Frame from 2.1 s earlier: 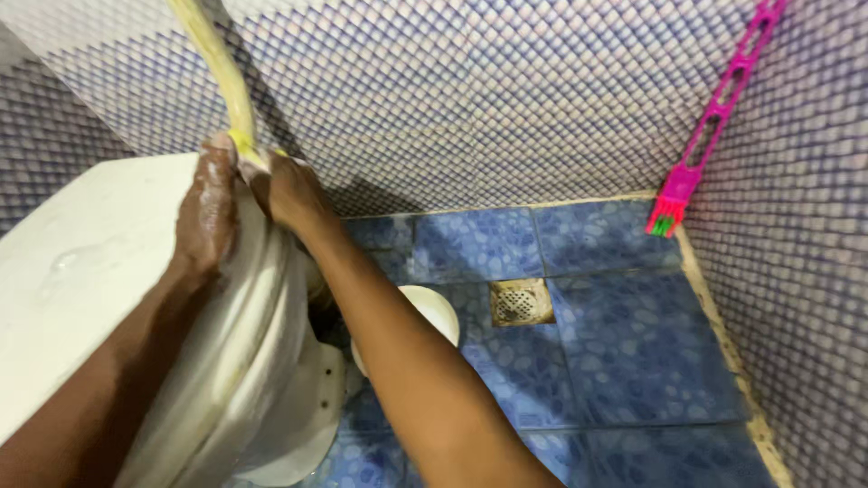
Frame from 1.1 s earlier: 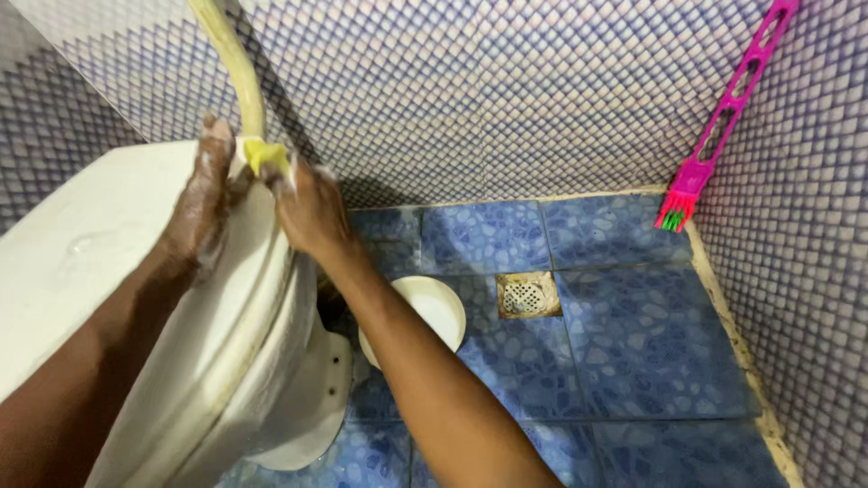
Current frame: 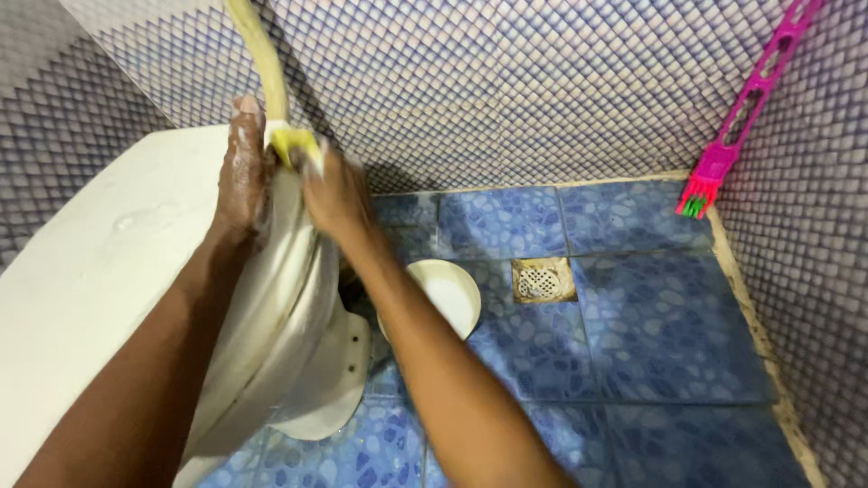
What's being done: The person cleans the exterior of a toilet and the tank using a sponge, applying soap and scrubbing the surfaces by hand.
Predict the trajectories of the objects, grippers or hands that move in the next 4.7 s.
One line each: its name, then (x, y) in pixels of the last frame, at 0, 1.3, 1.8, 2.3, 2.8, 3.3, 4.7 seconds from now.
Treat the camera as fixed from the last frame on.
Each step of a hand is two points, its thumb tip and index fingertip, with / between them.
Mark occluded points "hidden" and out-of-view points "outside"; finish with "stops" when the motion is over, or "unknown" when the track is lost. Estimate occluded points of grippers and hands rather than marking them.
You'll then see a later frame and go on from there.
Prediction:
yellow sponge: (296, 146) (296, 184) (301, 180) (236, 274) (245, 231) (220, 257) (271, 229)
left hand: (236, 119)/(239, 99) (242, 180)/(233, 146) (227, 201)/(231, 158) (147, 191)/(196, 165) (75, 229)/(159, 207) (118, 280)/(159, 245) (120, 260)/(186, 243)
right hand: (297, 153)/(305, 140) (302, 199)/(311, 193) (299, 205)/(302, 202) (244, 295)/(242, 267) (267, 260)/(258, 236) (265, 276)/(229, 231) (273, 272)/(279, 224)

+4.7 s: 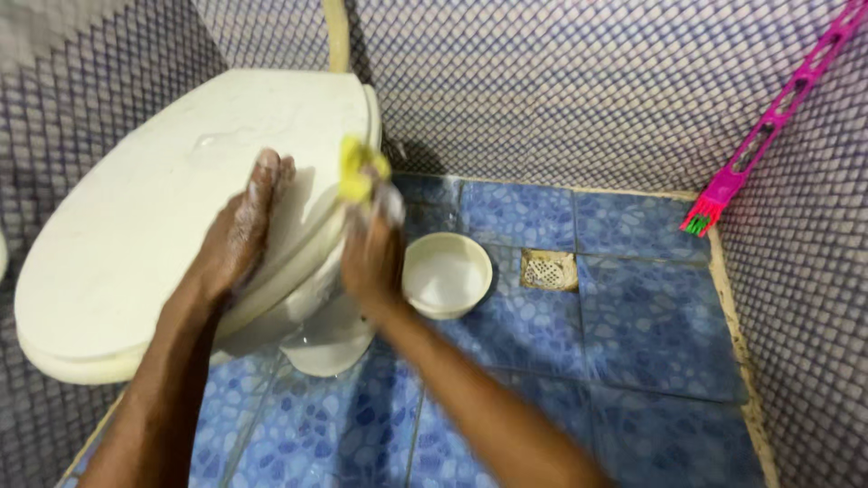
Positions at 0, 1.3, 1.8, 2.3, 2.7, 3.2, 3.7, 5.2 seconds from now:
yellow sponge: (361, 169) (373, 211) (390, 163) (384, 178) (374, 177) (362, 187) (390, 162) (316, 202)
left hand: (267, 159)/(287, 169) (350, 188)/(358, 157) (365, 193)/(353, 148) (371, 165)/(359, 142) (356, 132)/(355, 132) (358, 138)/(355, 132) (368, 158)/(362, 146) (277, 121)/(324, 136)
right hand: (356, 206)/(366, 167) (376, 216)/(382, 198) (376, 198)/(380, 189) (371, 211)/(385, 180) (369, 188)/(382, 164) (362, 202)/(375, 171) (381, 186)/(379, 181) (313, 247)/(315, 221)

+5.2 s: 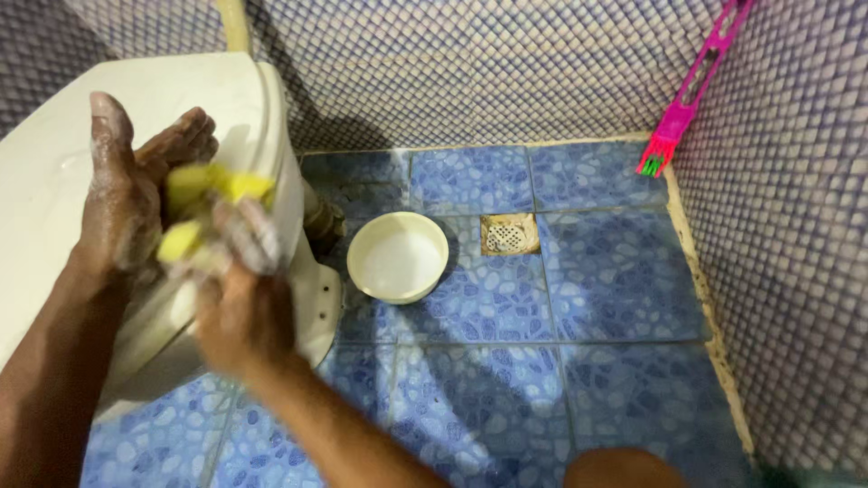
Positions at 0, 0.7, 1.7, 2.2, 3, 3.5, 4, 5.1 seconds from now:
yellow sponge: (210, 203) (122, 253) (134, 204) (126, 212) (189, 177) (190, 135) (227, 154) (252, 97)
left hand: (116, 116)/(212, 126) outside/(101, 180) (37, 240)/(86, 223) (81, 214)/(114, 203) (203, 193)/(173, 153) (225, 189)/(212, 165) (234, 176)/(233, 131) (256, 131)/(261, 91)
right hand: (216, 254)/(215, 224) (196, 239)/(192, 228) (146, 244)/(154, 226) (148, 253)/(161, 263) (187, 126)/(179, 110) (183, 102)/(184, 74) (233, 79)/(257, 76) (290, 66)/(283, 57)

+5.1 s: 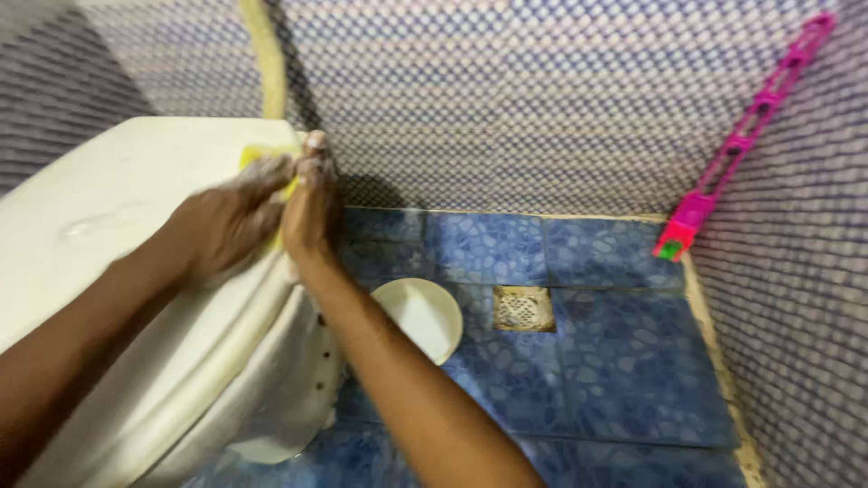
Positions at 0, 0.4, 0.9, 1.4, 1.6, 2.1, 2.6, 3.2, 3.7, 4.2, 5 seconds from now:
yellow sponge: (267, 174) (239, 140) (246, 152) (262, 150) (238, 124) (236, 157) (234, 132) (250, 165) (254, 208) (163, 208) (149, 255)
left hand: (268, 210)/(277, 166) (252, 196)/(238, 181) (257, 203)/(258, 178) (254, 154)/(250, 134) (243, 162)/(235, 143) (245, 181)/(238, 163) (228, 153)/(222, 131) (257, 195)/(258, 170) (240, 203)/(241, 173) (182, 232)/(176, 200) (191, 296)/(184, 268)
right hand: (311, 146)/(303, 130) (235, 163)/(252, 119) (270, 140)/(293, 137) (293, 140)/(288, 136) (256, 150)/(254, 112) (253, 154)/(265, 127) (260, 137)/(295, 127) (288, 159)/(294, 122) (310, 163)/(317, 130) (213, 183)/(231, 152) (159, 218)/(186, 172)

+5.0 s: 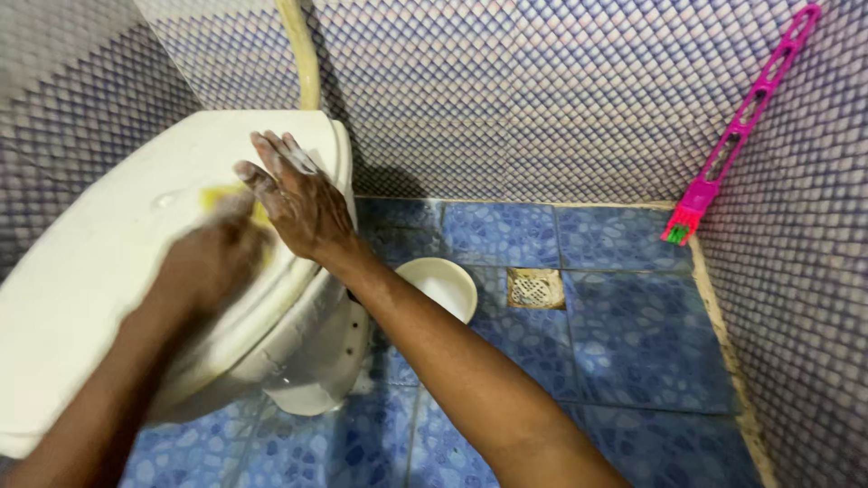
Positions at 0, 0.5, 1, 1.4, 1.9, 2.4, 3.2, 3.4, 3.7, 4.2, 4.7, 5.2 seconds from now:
yellow sponge: (236, 206) (244, 234) (190, 260) (195, 301) (88, 326) (78, 342) (30, 339) (64, 342) (21, 348) (10, 365) (27, 370) outside
left hand: (267, 240)/(259, 222) (218, 259)/(220, 222) (194, 293)/(192, 250) (203, 333)/(196, 283) (112, 340)/(102, 343) (110, 348)/(101, 320) (68, 359)/(60, 344) (74, 368)/(71, 331) (40, 369)/(22, 338) (4, 387)/outside (34, 385)/(15, 344) outside
right hand: (250, 173)/(265, 143) (249, 179)/(255, 145) (198, 224)/(190, 180) (174, 238)/(171, 191) (81, 327)/(61, 289) (96, 314)/(69, 279) (45, 354)/(23, 286) (54, 356)/(44, 290) (41, 355)/(49, 280) (33, 349)/(47, 274) (39, 342)/(58, 274) (56, 292)/(73, 246)

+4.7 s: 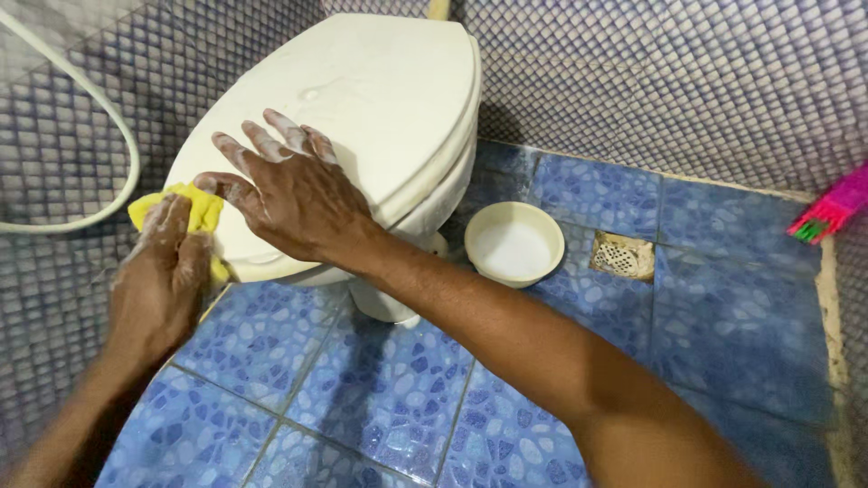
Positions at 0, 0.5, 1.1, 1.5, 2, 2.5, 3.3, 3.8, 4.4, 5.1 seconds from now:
yellow sponge: (184, 220) (106, 176) (299, 158) (219, 251) (181, 247) (139, 204) (353, 143) (406, 117) (377, 159) (475, 123)
left hand: (191, 232)/(175, 196) (70, 184)/(88, 198) (207, 148)/(231, 145) (198, 183)/(193, 165) (156, 224)/(176, 204) (109, 240)/(160, 215) (224, 199)/(185, 183) (268, 192)/(250, 167) (326, 146)/(340, 137) (413, 158)/(418, 121)
right hand: (211, 189)/(223, 136) (230, 147)/(237, 112) (324, 167)/(294, 141) (275, 289)/(235, 280) (211, 281)/(204, 266) (148, 272)/(157, 253) (361, 167)/(360, 132) (402, 156)/(398, 114) (394, 190)/(395, 153) (457, 148)/(470, 130)

